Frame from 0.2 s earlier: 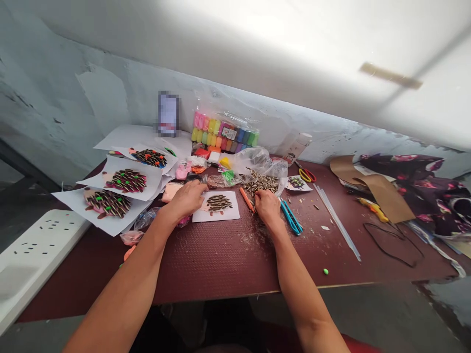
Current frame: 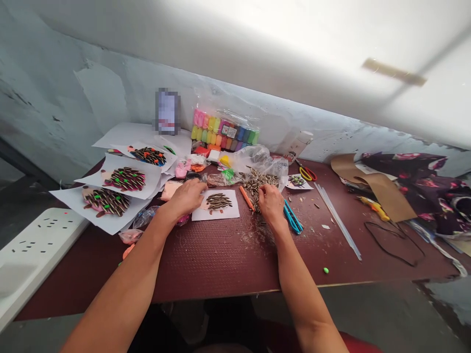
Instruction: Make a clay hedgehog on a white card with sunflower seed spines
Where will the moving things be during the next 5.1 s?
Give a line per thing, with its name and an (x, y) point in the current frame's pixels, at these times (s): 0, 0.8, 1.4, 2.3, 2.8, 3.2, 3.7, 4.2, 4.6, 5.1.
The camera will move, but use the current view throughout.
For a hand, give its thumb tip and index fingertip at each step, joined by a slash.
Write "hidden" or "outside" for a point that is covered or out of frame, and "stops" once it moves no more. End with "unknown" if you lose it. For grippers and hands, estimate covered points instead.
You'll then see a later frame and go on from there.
right hand: (261, 190)/(257, 191) (237, 205)/(234, 207) (233, 206)/(232, 208) (234, 206)/(232, 208) (248, 197)/(246, 199) (247, 193)/(247, 198) (246, 193)/(246, 198) (247, 192)/(246, 197) (249, 193)/(247, 196) (260, 196)/(257, 198)

